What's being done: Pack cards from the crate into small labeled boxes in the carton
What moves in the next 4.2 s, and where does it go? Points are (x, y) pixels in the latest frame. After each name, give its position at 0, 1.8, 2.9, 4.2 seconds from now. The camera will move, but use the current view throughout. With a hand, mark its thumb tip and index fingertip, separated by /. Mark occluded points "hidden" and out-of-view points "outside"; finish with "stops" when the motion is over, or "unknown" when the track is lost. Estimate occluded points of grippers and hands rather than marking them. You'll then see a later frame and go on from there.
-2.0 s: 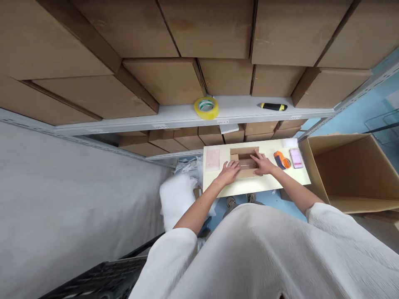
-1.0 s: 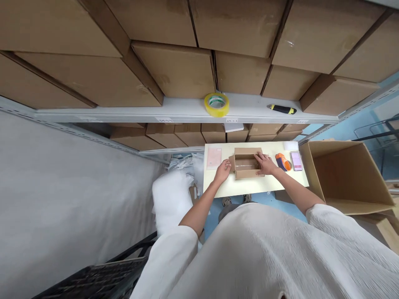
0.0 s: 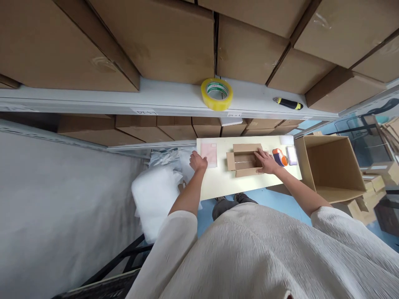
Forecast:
pink card pack: (209, 154) (248, 158) (248, 159) hidden
left hand: (205, 158)/(198, 153) (241, 157)/(243, 155) (232, 178)/(235, 164) (242, 168)/(245, 161)
right hand: (256, 172)/(253, 151) (258, 169)/(263, 149) (263, 159)/(261, 153) (276, 161)/(277, 158)

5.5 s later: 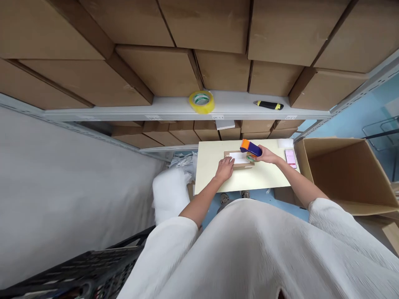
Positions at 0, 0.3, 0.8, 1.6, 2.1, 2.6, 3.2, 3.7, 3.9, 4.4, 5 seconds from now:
orange and blue tape dispenser: (251, 149) (246, 154) (248, 154) (246, 156) (246, 155) (242, 154) stops
left hand: (231, 167)/(236, 160) (231, 167)/(236, 160) (236, 153)/(234, 154) (237, 159)/(232, 154) (235, 157)/(229, 152) (224, 155)/(215, 151) (217, 158)/(208, 156) (220, 159)/(213, 159) (225, 160)/(218, 160) (226, 162)/(224, 153) (231, 168)/(232, 151)

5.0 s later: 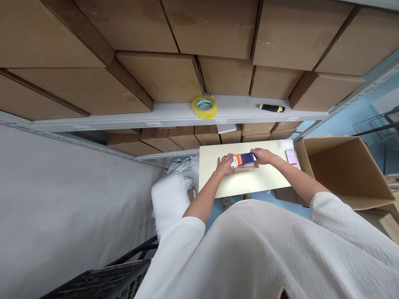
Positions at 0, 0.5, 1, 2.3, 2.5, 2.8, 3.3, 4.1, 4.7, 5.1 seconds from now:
orange and blue tape dispenser: (246, 159) (270, 155) (273, 156) (262, 158) (260, 158) (260, 159) (261, 160) (257, 123) (241, 107) (243, 106)
right hand: (256, 161)/(252, 156) (281, 159)/(277, 154) (284, 160)/(279, 155) (265, 161)/(262, 153) (264, 161)/(261, 153) (261, 164)/(260, 154) (264, 166)/(265, 159) (265, 128)/(263, 126) (247, 111)/(245, 104) (248, 154)/(245, 147)

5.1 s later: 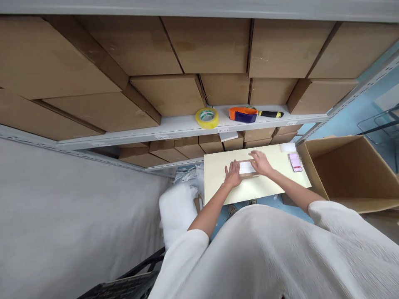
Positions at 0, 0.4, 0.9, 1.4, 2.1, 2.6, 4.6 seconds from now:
white label strip roll: (288, 147) (288, 147) (288, 147) (288, 147) (287, 144) (287, 144) (293, 140)
left hand: (240, 178)/(240, 162) (243, 184)/(244, 167) (242, 181)/(244, 167) (270, 166)/(273, 160) (277, 167)/(278, 164) (279, 161)/(281, 158) unknown
right hand: (250, 159)/(247, 153) (247, 179)/(247, 168) (251, 175)/(248, 169) (285, 156)/(284, 156) (280, 149)/(282, 149) (285, 146)/(284, 147) (297, 146)/(296, 142)

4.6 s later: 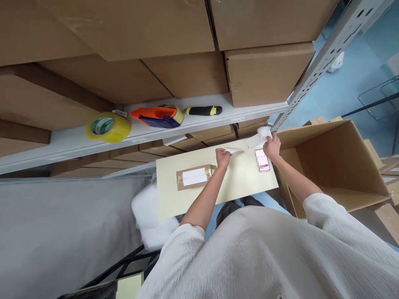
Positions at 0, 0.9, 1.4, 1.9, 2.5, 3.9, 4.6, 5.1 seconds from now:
small brown cardboard box: (195, 177) (195, 177) (199, 180) (202, 176) (205, 176) (206, 176) (248, 175) (307, 183)
white adhesive label: hidden (192, 174) (191, 182) (195, 178) (198, 176) (202, 177) (248, 179) (314, 188)
right hand: (265, 144)/(265, 138) (204, 174)/(206, 173) (202, 179)/(201, 172) (207, 176)/(206, 168) (209, 175)/(207, 168) (209, 188)/(209, 170) (252, 193)/(256, 173) (309, 201)/(326, 185)

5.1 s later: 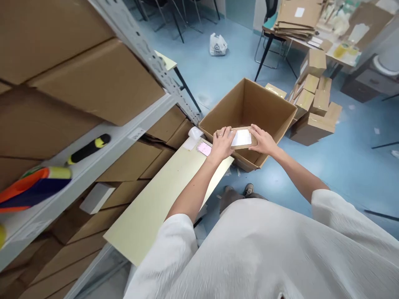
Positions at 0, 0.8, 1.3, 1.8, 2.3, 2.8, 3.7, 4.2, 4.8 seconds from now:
small brown cardboard box: (242, 139) (250, 144) (250, 141) (252, 152) (250, 160) stops
white adhesive label: (242, 138) (250, 144) (250, 141) (251, 152) (249, 161) (248, 166) (247, 161) stops
left hand: (233, 150)/(236, 130) (242, 150)/(248, 135) (251, 148)/(245, 138) (248, 152)/(248, 148) unknown
right hand: (248, 150)/(247, 130) (255, 150)/(253, 138) (253, 142)/(260, 139) (254, 148)/(260, 144) (250, 157)/(256, 154) (247, 164)/(249, 163) (247, 153)/(248, 152) (251, 141)/(250, 141) (251, 137)/(249, 136)

